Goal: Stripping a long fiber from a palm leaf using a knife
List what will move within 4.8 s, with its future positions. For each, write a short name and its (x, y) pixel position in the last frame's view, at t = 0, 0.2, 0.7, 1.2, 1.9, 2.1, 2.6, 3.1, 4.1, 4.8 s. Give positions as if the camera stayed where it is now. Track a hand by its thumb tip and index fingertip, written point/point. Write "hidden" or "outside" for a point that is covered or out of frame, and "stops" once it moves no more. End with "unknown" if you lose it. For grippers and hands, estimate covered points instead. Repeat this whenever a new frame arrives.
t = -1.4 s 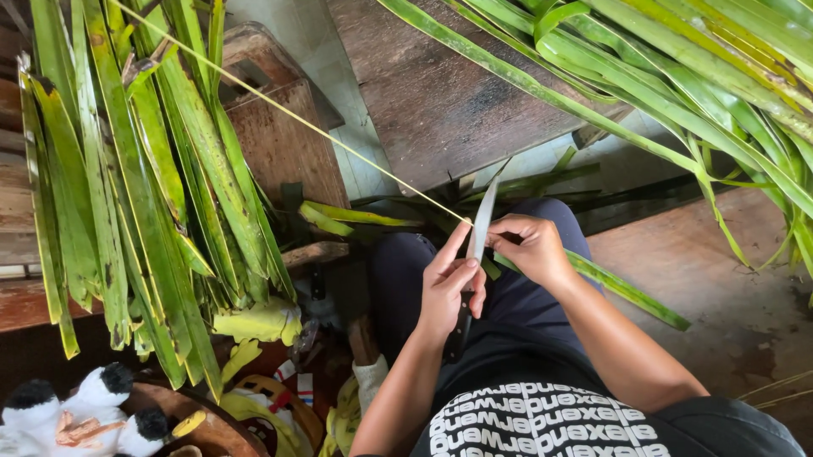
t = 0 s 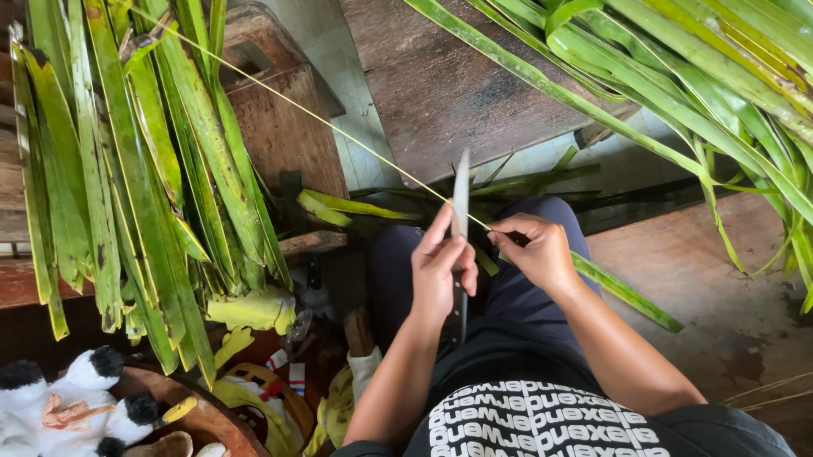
black-handled knife: (460, 244) (471, 246) (477, 249) (479, 250) (471, 253) (486, 260) (479, 258) (466, 252) (479, 253) (455, 242)
long thin palm leaf rib with green end: (318, 119) (335, 115) (343, 110) (329, 120) (377, 119) (390, 118) (374, 118) (353, 122) (350, 121) (322, 129)
left hand: (459, 240)/(446, 201) (471, 246)/(459, 206) (476, 246)/(466, 207) (481, 250)/(464, 206) (469, 248)/(451, 206) (488, 259)/(485, 214) (481, 257)/(480, 215) (469, 243)/(467, 203) (480, 250)/(476, 209) (456, 238)/(438, 201)

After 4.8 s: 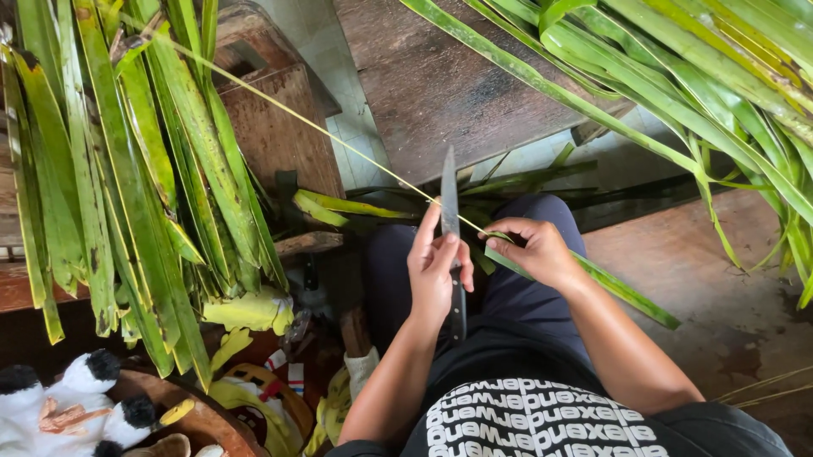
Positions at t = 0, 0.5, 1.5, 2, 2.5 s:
black-handled knife: (452, 241) (466, 253) (476, 255) (468, 259) (477, 257)
long thin palm leaf rib with green end: (318, 128) (330, 134) (311, 130) (541, 90) (673, 275)
left hand: (453, 237)/(435, 200) (467, 246)/(453, 205) (477, 251)/(470, 211) (470, 264)/(457, 228) (477, 259)/(455, 218)
right hand: (491, 245)/(485, 236) (491, 238)/(487, 232) (491, 240)/(489, 236) (510, 209)/(510, 198) (497, 214)/(503, 209)

